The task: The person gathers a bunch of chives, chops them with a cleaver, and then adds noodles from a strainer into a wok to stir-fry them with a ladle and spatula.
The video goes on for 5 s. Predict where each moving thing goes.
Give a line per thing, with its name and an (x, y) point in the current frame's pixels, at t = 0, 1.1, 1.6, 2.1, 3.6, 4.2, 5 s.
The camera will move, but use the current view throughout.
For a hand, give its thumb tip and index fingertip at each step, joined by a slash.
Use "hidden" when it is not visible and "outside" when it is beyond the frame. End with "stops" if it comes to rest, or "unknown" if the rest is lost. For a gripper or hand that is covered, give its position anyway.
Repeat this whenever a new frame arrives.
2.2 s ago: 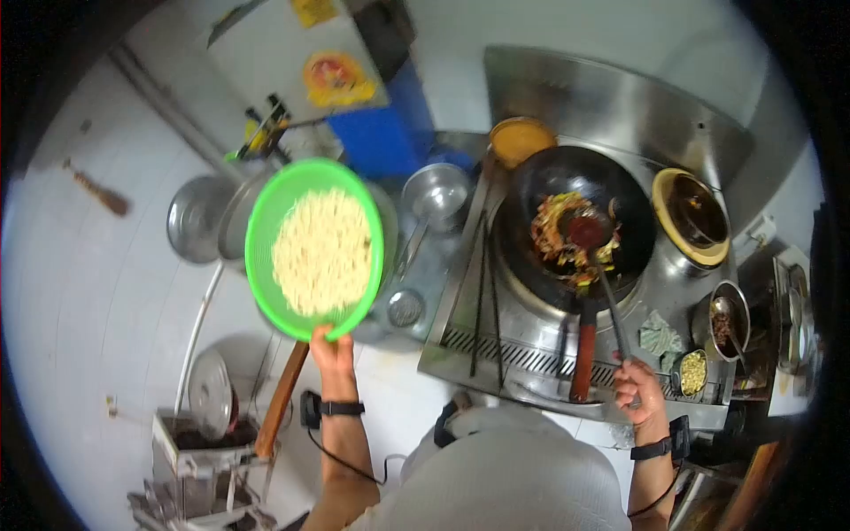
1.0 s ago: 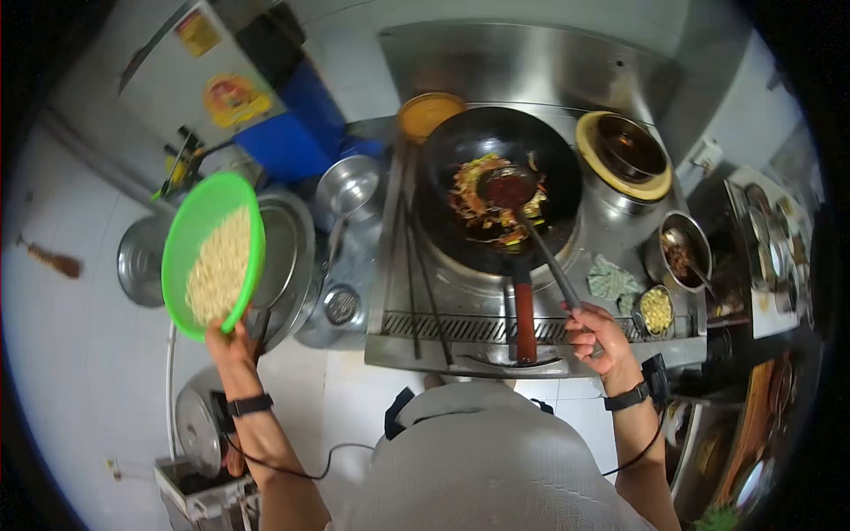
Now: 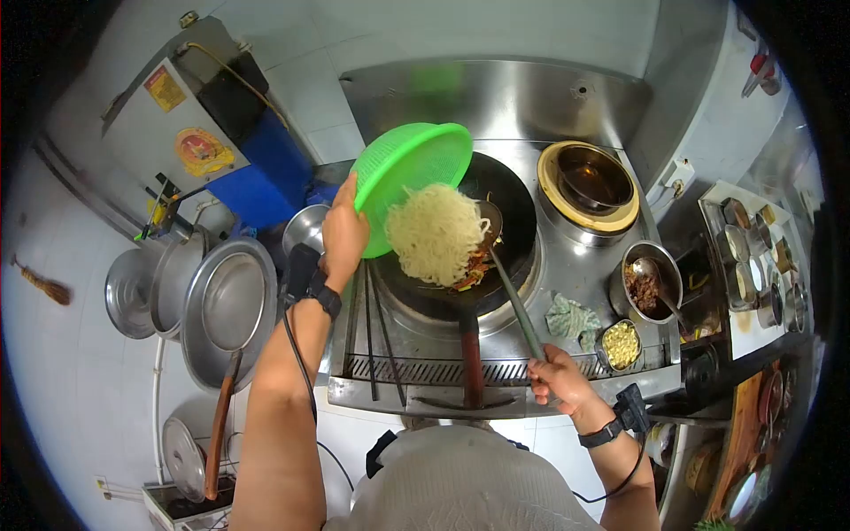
green plastic colander: (405, 173) (212, 323) (223, 300) stops
long metal ladle: (507, 285) (500, 265) (497, 247) (492, 292) stops
left hand: (353, 214)/(350, 176) (199, 353)/(207, 350) (328, 384)/(337, 398) (315, 404)/(313, 397) (296, 396)/(294, 389) (294, 401)/(291, 394) (392, 383)/(383, 375)
right hand: (530, 361)/(535, 363) (530, 361)/(538, 330) (520, 322)/(529, 296) (492, 449)/(489, 449) (442, 403)/(442, 400) (407, 407)/(405, 403) (449, 399)/(444, 396)

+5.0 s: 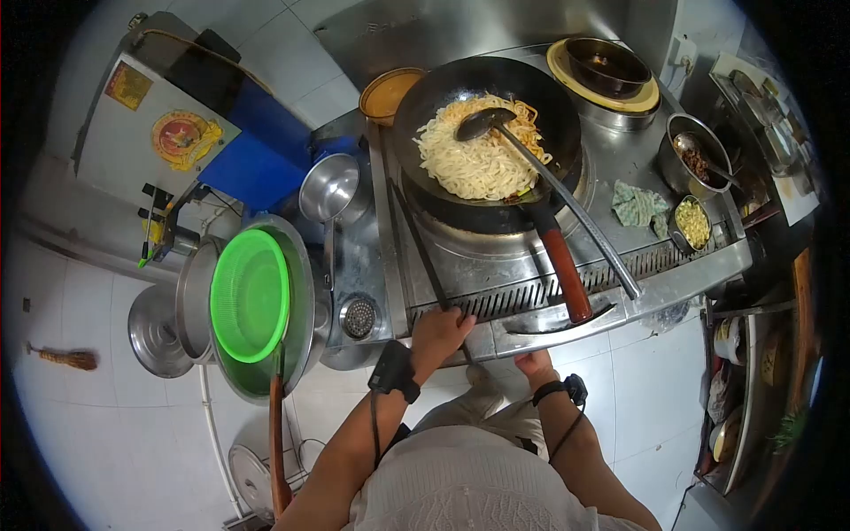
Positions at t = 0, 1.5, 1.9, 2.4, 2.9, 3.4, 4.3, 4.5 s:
pair of long dark chopsticks: (425, 260) (371, 290) (361, 244) (370, 246) stops
green cleaning cloth: (639, 206) (639, 206) (639, 206) (639, 206) (624, 162) (596, 154) (583, 253) (519, 267)
left hand: (471, 324)/(457, 319) (379, 354)/(382, 346) (374, 288)/(375, 276) (382, 316)/(376, 300) (431, 356)/(432, 343) (471, 341)/(474, 328) (546, 246)/(565, 240) (519, 286)/(520, 267)
right hand: (530, 332)/(523, 330) (525, 333)/(523, 331) (528, 339)/(522, 340) (669, 281)/(663, 276) (621, 177)/(632, 165) (600, 185)/(595, 160) (668, 285)/(659, 278) (669, 301)/(661, 297)

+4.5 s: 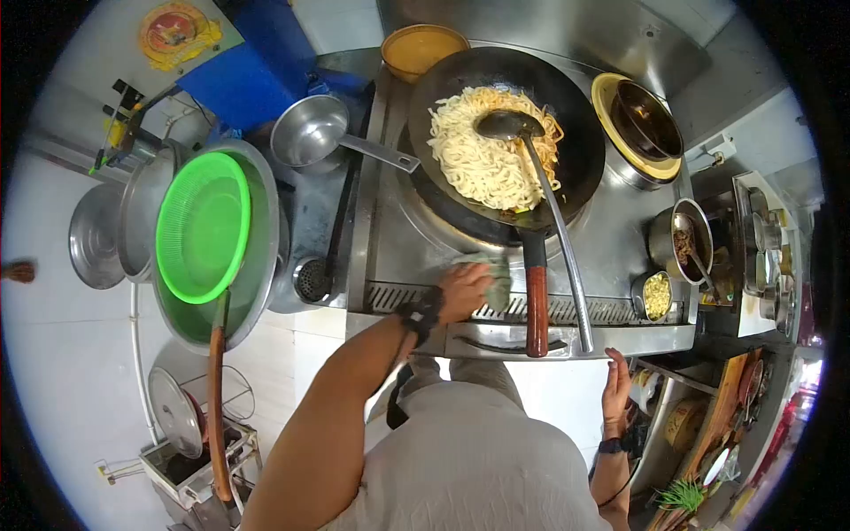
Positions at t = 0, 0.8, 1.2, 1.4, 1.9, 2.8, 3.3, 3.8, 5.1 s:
long metal ladle: (554, 206) (554, 206) (554, 206) (554, 206) (552, 196) (555, 177) (620, 294) (626, 197) (561, 199)
pile of noodles: (493, 150) (493, 150) (493, 150) (493, 150) (493, 150) (493, 150) (492, 169) (495, 136) (480, 133)
green cleaning cloth: (491, 279) (395, 195) (399, 190) (414, 254) (411, 289) stops
left hand: (485, 296)/(491, 278) (391, 209)/(390, 193) (391, 187)/(392, 173) (395, 255)/(400, 235) (389, 156)/(387, 143) (548, 332)/(549, 333) (513, 345)/(504, 329) (500, 340)/(491, 321) (388, 342)/(389, 328)
right hand: (615, 362)/(608, 354) (609, 373)/(600, 369) (605, 374)/(598, 371) (610, 335)/(613, 320) (578, 319)/(592, 292) (591, 262)/(598, 241) (668, 414)/(683, 377) (639, 295)/(645, 288) (591, 280)/(583, 264)

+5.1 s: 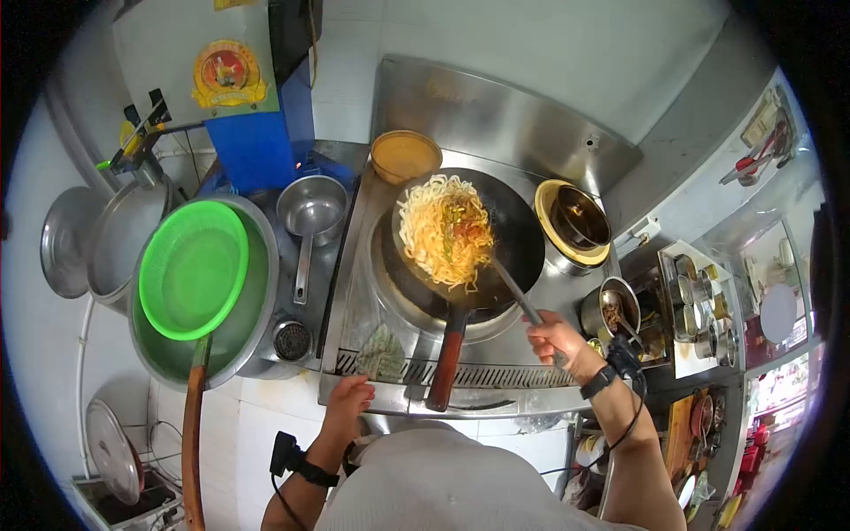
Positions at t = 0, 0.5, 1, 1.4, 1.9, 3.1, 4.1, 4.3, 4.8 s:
long metal ladle: (507, 281) (519, 238) (555, 292) (548, 275) (508, 288) (517, 281) (536, 287) (564, 308) (561, 269)
pile of noodles: (445, 231) (456, 240) (466, 262) (460, 245) (447, 246) (451, 229) (458, 260) (460, 260) (456, 238)
left hand: (368, 392)/(367, 381) (357, 399)/(357, 391) (353, 396)/(354, 386) (359, 397)/(360, 386) (342, 412)/(338, 405) (341, 394)/(339, 384) (348, 394)/(347, 385) (353, 391)/(354, 381) (342, 398)/(340, 390)
right hand: (532, 333)/(525, 324) (559, 290)/(553, 273) (632, 361)/(626, 324) (603, 334)/(606, 309) (537, 333)/(528, 322) (549, 335)/(538, 323) (617, 361)/(610, 321) (637, 370)/(632, 334) (581, 319)/(583, 307)

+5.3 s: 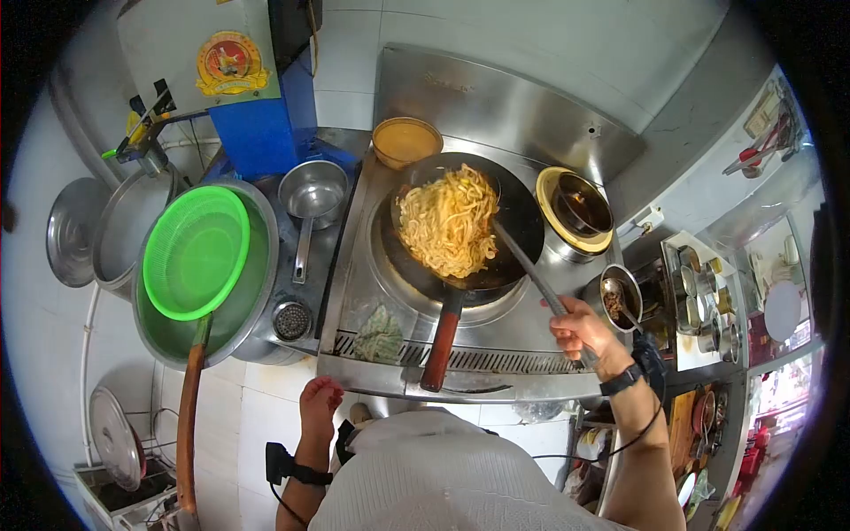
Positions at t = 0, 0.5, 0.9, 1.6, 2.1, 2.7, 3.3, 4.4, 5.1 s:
long metal ladle: (521, 259) (543, 264) (494, 261) (505, 230) (559, 275) (520, 229) (532, 252) (464, 256) (491, 215)
pile of noodles: (448, 222) (442, 232) (436, 214) (447, 227) (460, 244) (462, 229) (457, 228) (440, 229) (446, 226)
left hand: (331, 389)/(328, 381) (331, 382)/(330, 373) (322, 386)/(319, 378) (327, 390)/(323, 383) (333, 380)/(331, 369) (362, 382)/(362, 372) (457, 357)/(457, 345) (461, 359)/(454, 352) (459, 358)/(453, 351)
right hand: (554, 324)/(542, 308) (574, 321)/(574, 314) (527, 291)/(515, 287) (542, 280)/(534, 260) (627, 354)/(626, 315) (562, 284)/(561, 258) (558, 302)/(556, 298) (524, 347)/(529, 321) (537, 260)/(537, 241)

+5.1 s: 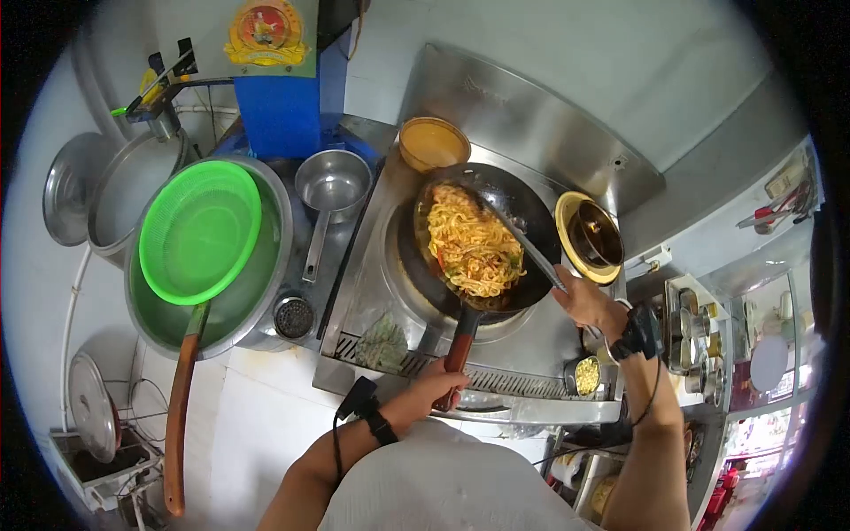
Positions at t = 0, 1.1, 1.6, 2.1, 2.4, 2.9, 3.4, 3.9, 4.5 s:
long metal ladle: (521, 240) (549, 278) (547, 306) (572, 280) (522, 263) (576, 323) (573, 253) (530, 282) (571, 289)
pile of noodles: (473, 244) (481, 236) (485, 248) (480, 251) (477, 252) (486, 260) (478, 236) (487, 255) (490, 248)
right hand: (560, 293)/(561, 274) (563, 336)/(564, 332) (572, 361)/(560, 348) (590, 356)/(593, 331) (552, 322)/(549, 296) (630, 393)/(634, 359) (594, 307)/(598, 297) (600, 337)/(590, 305) (611, 341)/(613, 324)

